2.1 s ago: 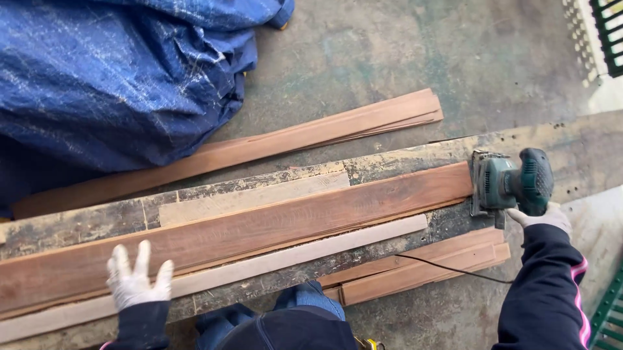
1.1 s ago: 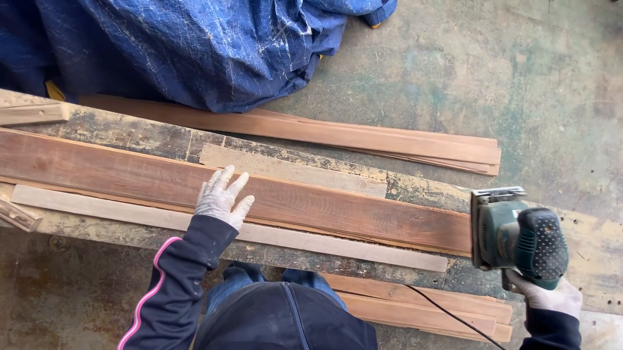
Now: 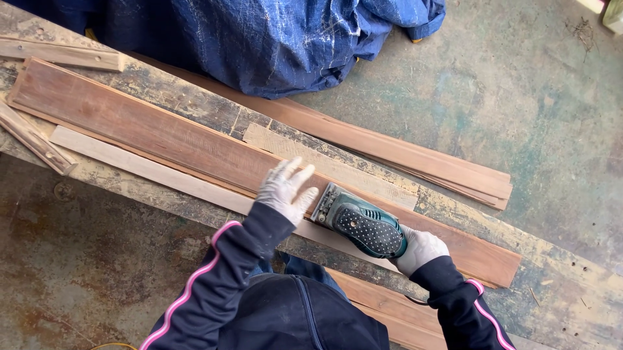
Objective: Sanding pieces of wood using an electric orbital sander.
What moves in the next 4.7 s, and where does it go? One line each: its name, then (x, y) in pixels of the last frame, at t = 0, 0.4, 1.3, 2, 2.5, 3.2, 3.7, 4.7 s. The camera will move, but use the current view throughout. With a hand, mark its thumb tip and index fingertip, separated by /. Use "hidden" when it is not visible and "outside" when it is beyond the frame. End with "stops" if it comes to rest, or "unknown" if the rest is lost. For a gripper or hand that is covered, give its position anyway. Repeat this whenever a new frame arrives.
teal and black electric orbital sander: (362, 224) (373, 226) (334, 211) (300, 197) (265, 185) (230, 188) (193, 168) (141, 145)
left hand: (318, 192)/(312, 168) (381, 208)/(362, 203) (327, 184)/(317, 188) (285, 169)/(279, 174) (243, 155)/(242, 158) (206, 158)/(204, 162) (165, 136)/(164, 138) (103, 109)/(109, 110)
right hand: (386, 251)/(390, 231) (380, 247)/(396, 237) (342, 230)/(353, 214) (311, 217)/(325, 203) (279, 205)/(295, 195) (243, 210)/(262, 194) (210, 192)/(230, 175) (163, 170)/(188, 158)

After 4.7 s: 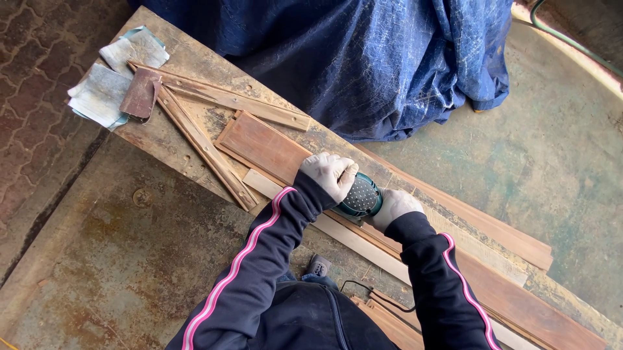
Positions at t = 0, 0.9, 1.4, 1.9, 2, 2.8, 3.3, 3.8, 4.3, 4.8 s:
teal and black electric orbital sander: (357, 195) (309, 161) (280, 147) (262, 130) (259, 128) (262, 132) (323, 163) (360, 186) (411, 214) (428, 226)
left hand: (354, 167)/(349, 166) (305, 128)/(304, 129) (273, 115)/(273, 114) (254, 94)/(254, 98) (250, 91)/(250, 94) (253, 95)/(252, 102) (318, 130)/(316, 132) (361, 156)/(356, 157) (417, 188)/(409, 187) (438, 203)/(425, 200)
right hand: (362, 217)/(377, 207) (320, 187)/(334, 175) (291, 172)/(304, 161) (277, 157)/(290, 147) (273, 155)/(287, 145) (277, 159)/(290, 146) (331, 188)/(342, 176) (366, 209)/(373, 194) (411, 235)/(425, 228) (428, 247)/(440, 240)

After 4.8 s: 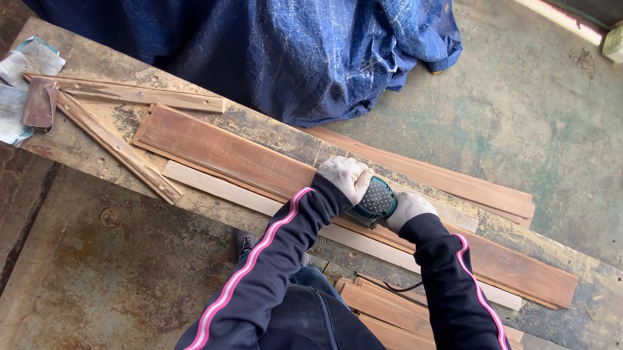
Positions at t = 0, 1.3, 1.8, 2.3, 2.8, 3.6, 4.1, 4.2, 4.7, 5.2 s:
teal and black electric orbital sander: (371, 198) (326, 178) (309, 169) (278, 159) (241, 145) (186, 120) (157, 113) (157, 114) (158, 119) (150, 122)
left hand: (370, 173)/(362, 173) (330, 138)/(318, 152) (311, 128)/(298, 145) (276, 117)/(267, 136) (235, 101)/(232, 119) (176, 74)/(181, 91) (142, 64)/(149, 86) (142, 66)/(150, 88) (144, 71)/(151, 93) (134, 72)/(141, 94)
right hand: (376, 219)/(390, 210) (335, 200)/(351, 189) (321, 193)/(337, 181) (293, 182)/(308, 171) (256, 168)/(266, 152) (205, 143)/(220, 132) (180, 134)/(193, 125) (178, 135)/(190, 125) (177, 141)/(190, 129) (169, 140)/(185, 130)

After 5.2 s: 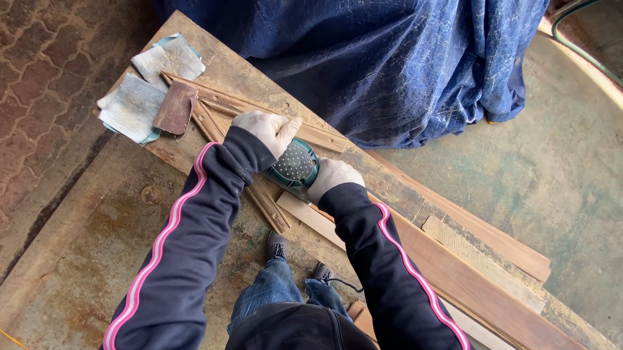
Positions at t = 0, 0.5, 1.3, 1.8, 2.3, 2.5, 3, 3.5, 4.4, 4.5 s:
teal and black electric orbital sander: (291, 165) (289, 163) (366, 208) (337, 198) (283, 167) (283, 163) (330, 201) (391, 248) (403, 252) (392, 246)
left hand: (300, 120)/(286, 133) (296, 118)/(285, 131) (381, 170)/(361, 179) (351, 160)/(333, 170) (290, 122)/(276, 138) (289, 116)/(276, 131) (342, 159)/(324, 168) (407, 215)/(383, 221) (420, 223)/(397, 225) (408, 214)/(386, 217)
right hand: (306, 189)/(316, 177) (306, 186)/(314, 173) (371, 230)/(386, 221) (350, 220)/(362, 212) (300, 190)/(310, 180) (298, 187)/(310, 174) (338, 221)/(350, 207) (396, 265)/(407, 255) (410, 267)/(419, 258) (400, 261)/(411, 251)

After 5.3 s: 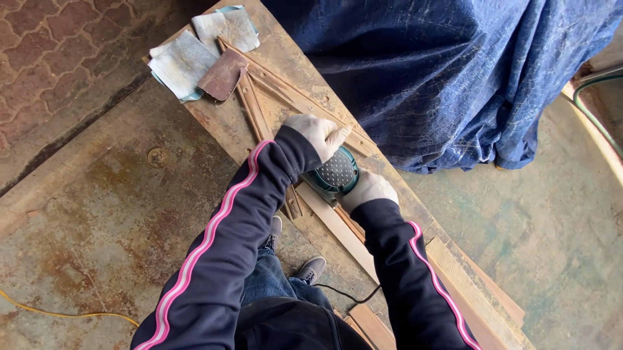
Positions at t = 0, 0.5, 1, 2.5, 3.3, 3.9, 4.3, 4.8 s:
teal and black electric orbital sander: (332, 170) (328, 178) (385, 226) (380, 201) (397, 226) (341, 158) (319, 146) (324, 144)
left hand: (350, 129)/(329, 141) (345, 135)/(324, 148) (406, 191)/(385, 193) (406, 159)/(384, 166) (423, 191)/(401, 196) (362, 114)/(339, 126) (338, 101)/(324, 110) (343, 98)/(327, 107)
right hand: (336, 193)/(353, 186) (334, 200)/(351, 191) (383, 244)/(401, 239) (382, 224)/(397, 214) (391, 246)/(408, 241) (342, 183)/(359, 176) (320, 172)/(338, 163) (327, 170)/(344, 162)

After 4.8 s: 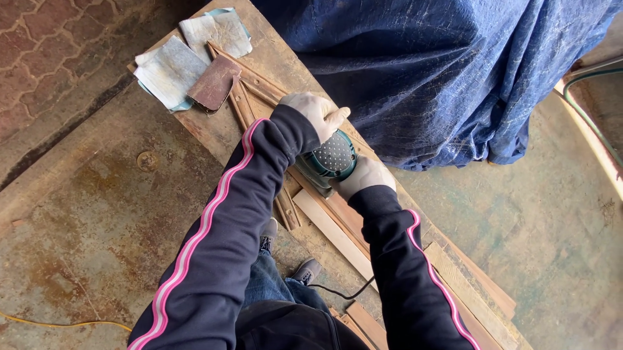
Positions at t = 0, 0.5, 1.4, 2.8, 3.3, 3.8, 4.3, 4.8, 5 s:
teal and black electric orbital sander: (328, 157) (332, 159) (329, 158) (371, 228) (330, 181) (389, 248) (375, 234) (324, 172) (338, 186)
left hand: (348, 111)/(331, 119) (353, 116)/(337, 123) (347, 113)/(330, 124) (393, 191)/(370, 197) (351, 140)/(334, 146) (411, 212)/(390, 218) (395, 197)/(375, 203) (342, 129)/(329, 132) (355, 145)/(335, 156)
right hand: (330, 183)/(348, 174) (333, 185)/(350, 175) (332, 182)/(351, 176) (370, 247)/(384, 235) (334, 206)/(351, 197) (387, 263)/(402, 256) (375, 251)/(393, 249) (330, 197)/(348, 188) (342, 211)/(358, 201)

